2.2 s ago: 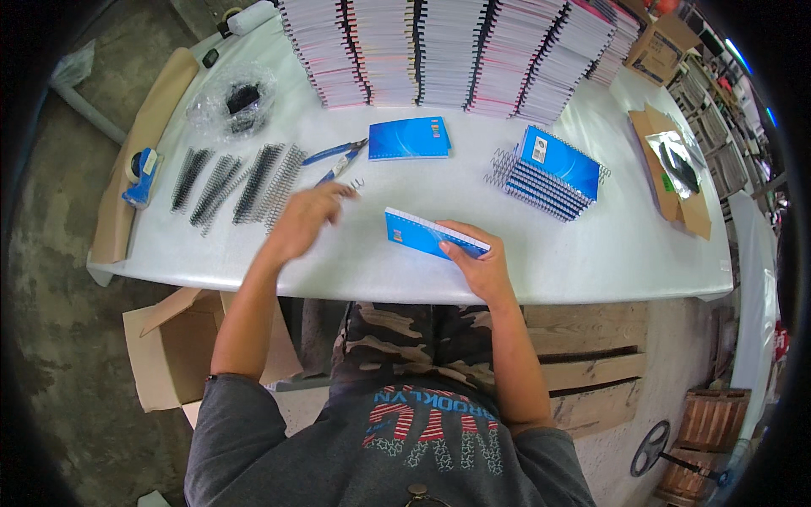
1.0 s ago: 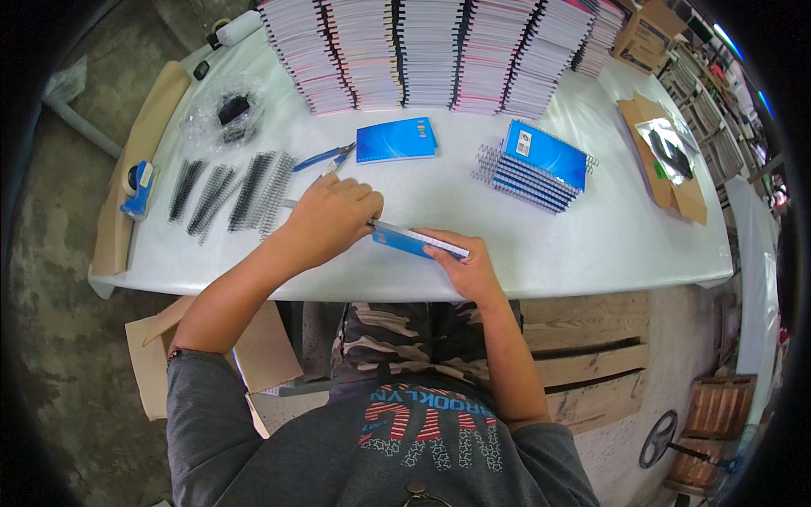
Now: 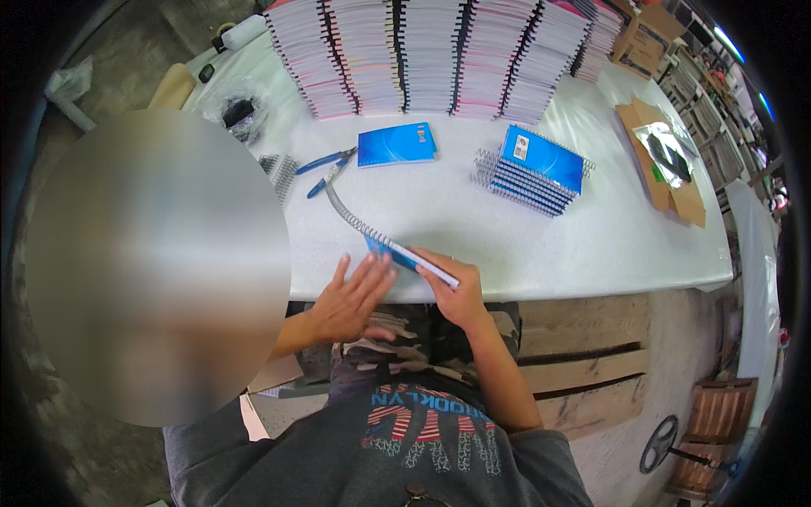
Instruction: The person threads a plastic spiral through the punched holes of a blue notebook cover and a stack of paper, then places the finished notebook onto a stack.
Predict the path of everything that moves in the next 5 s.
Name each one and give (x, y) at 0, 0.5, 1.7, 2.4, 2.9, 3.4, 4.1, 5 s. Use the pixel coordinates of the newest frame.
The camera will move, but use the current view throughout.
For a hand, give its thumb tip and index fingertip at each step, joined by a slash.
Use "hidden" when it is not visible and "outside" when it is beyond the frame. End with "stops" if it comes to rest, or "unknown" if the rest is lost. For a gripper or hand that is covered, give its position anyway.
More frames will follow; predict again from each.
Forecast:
blue notebook: (411, 261) (396, 287) (405, 285) (425, 266) (456, 226) (462, 234) (462, 234) (447, 224)
black spiral coil: (352, 221) hidden hidden (434, 210) (465, 187) (468, 192) (467, 195) (482, 210)
left hand: (391, 331)/(388, 264) (391, 290)/(335, 226) (410, 272)/(375, 205) (439, 311)/(423, 235) (452, 182)/(456, 178) (455, 189)/(464, 186) (454, 191)/(462, 190) (439, 188)/(448, 182)
right hand: (423, 271)/(414, 250) (401, 290)/(384, 270) (399, 284)/(388, 263) (392, 290)/(431, 222) (470, 196)/(473, 199) (466, 203)/(476, 205) (472, 203)/(475, 200) (452, 205)/(462, 195)

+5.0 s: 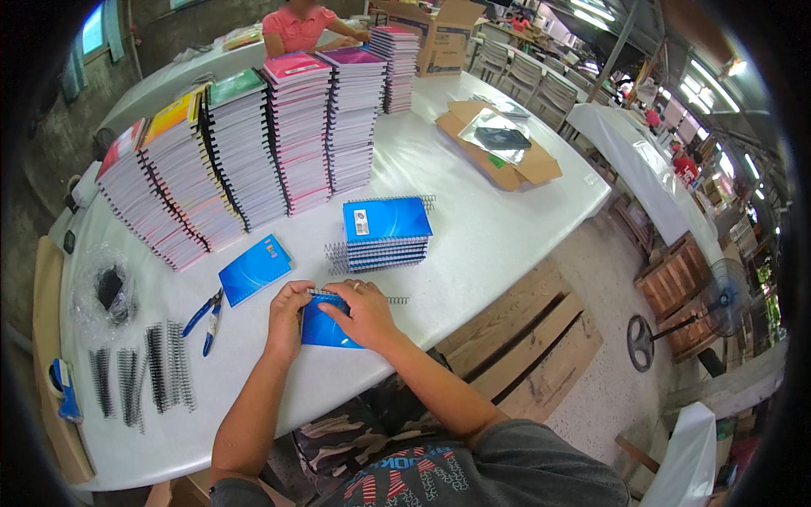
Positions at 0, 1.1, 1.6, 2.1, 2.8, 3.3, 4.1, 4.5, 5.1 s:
blue notebook: (329, 323) (347, 322) (348, 322) (347, 326) (348, 327) (350, 332) (360, 306) (401, 272) (381, 219)
black spiral coil: (352, 295) (360, 292) (361, 295) (367, 298) (367, 298) (362, 301) (371, 265) (433, 253) (390, 200)
left hand: (306, 295)/(311, 286) (317, 296)/(323, 286) (321, 298)/(328, 290) (325, 300)/(332, 292) (327, 300)/(333, 291) (329, 301)/(334, 292) (331, 310)/(335, 287) (372, 281)/(367, 243) (345, 232)/(342, 224)
right hand: (325, 305)/(328, 291) (337, 299)/(337, 288) (338, 302)/(339, 293) (342, 304)/(341, 293) (343, 304)/(345, 291) (343, 304)/(345, 296) (362, 291)/(367, 278) (398, 256)/(398, 235) (418, 225)/(431, 205)

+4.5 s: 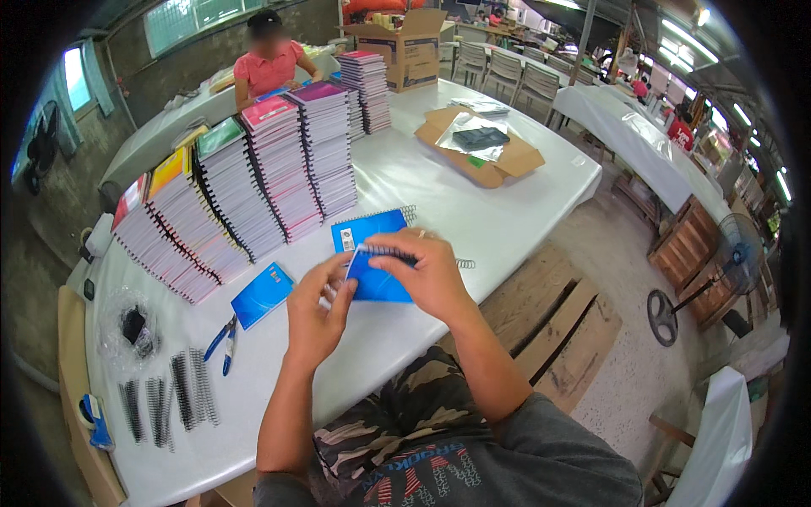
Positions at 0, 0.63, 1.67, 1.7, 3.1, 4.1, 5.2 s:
blue notebook: (379, 278) (366, 235) stops
blue notebook: (262, 295) (262, 295) (263, 289) (262, 289) (321, 356) (321, 355) (317, 363)
black spiral coil: (408, 257) (373, 215) stops
black spiral coil: hidden hidden hidden hidden (192, 382) (260, 400) (252, 378)
left hand: (358, 289)/(350, 257) (337, 250)/(334, 244) (268, 308)/(259, 295) (267, 307)/(260, 297) (184, 375)/(176, 375) (262, 362)/(274, 385) (284, 377)/(276, 352)
right hand: (376, 264)/(374, 246) (402, 234)/(413, 214) (381, 278)/(391, 255) (370, 288)/(379, 264) (329, 357)/(314, 346) (330, 356)/(317, 347) (327, 366)/(309, 355)

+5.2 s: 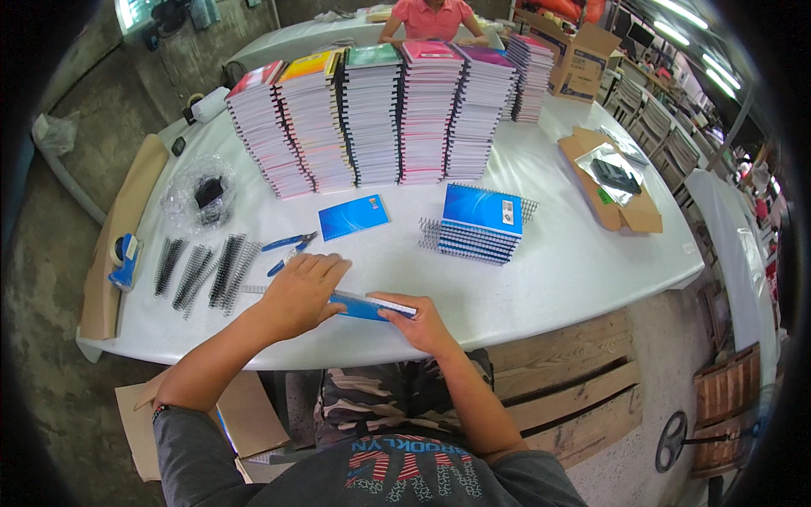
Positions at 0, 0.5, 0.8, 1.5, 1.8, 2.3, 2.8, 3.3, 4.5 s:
blue notebook: (373, 307) (374, 315) (368, 343) (368, 351) (365, 354) (325, 364) (353, 328) (378, 320) (380, 325)
black spiral coil: (304, 290) (310, 290) (312, 316) (339, 335) (311, 322) (304, 361) (316, 318) (330, 295) (337, 298)
left hand: (335, 304)/(341, 278) (346, 315)/(341, 270) (366, 381)/(339, 319) (371, 350)/(316, 289) (375, 398)/(352, 335) (346, 265)/(338, 229) (338, 208)/(336, 204) (373, 276)/(354, 287) (386, 377)/(369, 317)
right hand: (382, 315)/(371, 296) (381, 322)/(370, 305) (380, 346)/(362, 330) (372, 351)/(352, 333) (370, 353)/(348, 338) (339, 376)/(326, 360) (360, 341)/(351, 318) (383, 316)/(377, 304) (383, 333)/(371, 315)

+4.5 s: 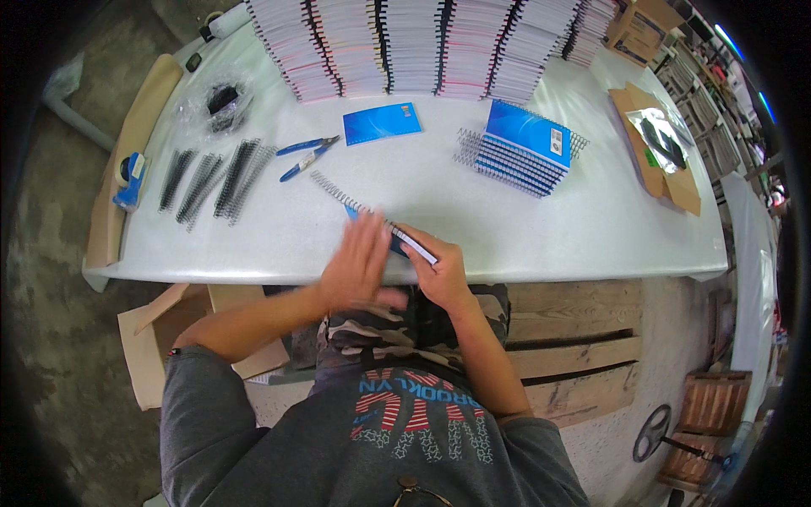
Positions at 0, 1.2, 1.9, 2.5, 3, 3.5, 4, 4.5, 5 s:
blue notebook: (402, 242) (404, 262) (388, 284) (424, 263) (528, 130) (530, 133) stops
blue notebook: (381, 123) (381, 123) (381, 123) (381, 123) (381, 123) (381, 123) (381, 123) (409, 146) (402, 249)
black spiral coil: (356, 207) (406, 227) (425, 264) (447, 248) (544, 119) stops
left hand: (400, 302)/(390, 232) (379, 226)/(386, 215) (377, 253)/(374, 245) (407, 258)/(413, 240) (488, 114)/(471, 105) (488, 117)/(479, 111) (478, 107)/(466, 98) (400, 155)/(396, 130) (386, 239)/(380, 206)
right hand: (404, 252)/(393, 230) (413, 234)/(411, 226) (392, 262)/(393, 247) (438, 251)/(441, 224) (557, 157)/(574, 159) (561, 162)/(574, 154) (558, 165)/(578, 159) (563, 188)/(591, 186) (418, 292)/(420, 288)

